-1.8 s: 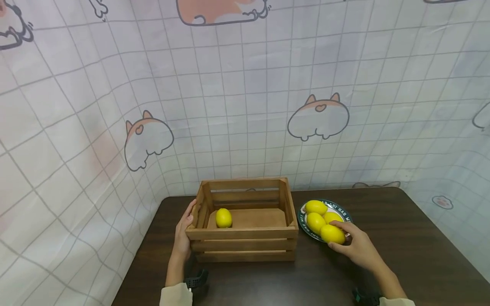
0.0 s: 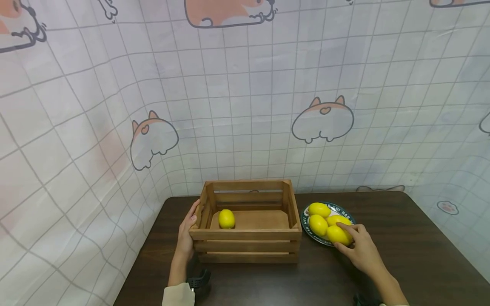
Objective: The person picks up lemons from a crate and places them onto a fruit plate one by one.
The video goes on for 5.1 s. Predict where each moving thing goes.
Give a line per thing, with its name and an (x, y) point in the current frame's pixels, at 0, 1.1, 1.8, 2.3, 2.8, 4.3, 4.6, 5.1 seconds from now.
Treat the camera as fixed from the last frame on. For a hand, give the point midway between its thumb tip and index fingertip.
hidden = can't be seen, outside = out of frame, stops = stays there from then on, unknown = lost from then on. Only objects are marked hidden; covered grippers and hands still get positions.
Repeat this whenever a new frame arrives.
yellow lemon: (338, 235) (330, 232) (326, 233) stops
right hand: (331, 231) (330, 225) (304, 208) (288, 202) (275, 201) (238, 196) (233, 203) (228, 204)

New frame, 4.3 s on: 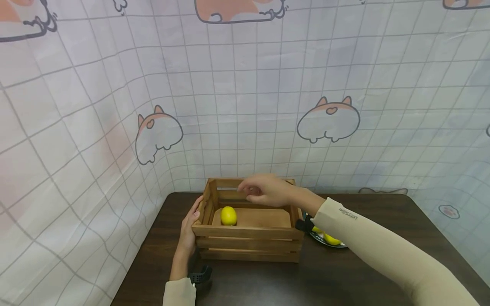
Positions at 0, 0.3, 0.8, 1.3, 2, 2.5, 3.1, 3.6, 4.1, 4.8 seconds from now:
yellow lemon: (229, 216) (229, 216) (229, 216) (229, 216) (229, 216) (229, 216) (231, 218) (233, 218) (230, 210) (236, 194)
right hand: (242, 194) (237, 200) (232, 201) (229, 208) (228, 208) (229, 211) (230, 220) (234, 221) (228, 211) (231, 196)

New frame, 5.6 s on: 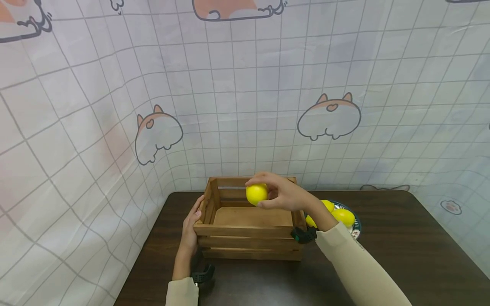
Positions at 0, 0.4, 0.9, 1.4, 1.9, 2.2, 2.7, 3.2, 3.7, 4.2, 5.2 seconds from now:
yellow lemon: (256, 194) (269, 192) (290, 198) (308, 205) (323, 210) (332, 216) (349, 224) (356, 231) (357, 231) (357, 232) (352, 229)
right hand: (251, 194) (263, 191) (284, 197) (303, 203) (317, 206) (324, 211) (342, 217) (348, 224) (349, 226) (349, 226) (344, 222)

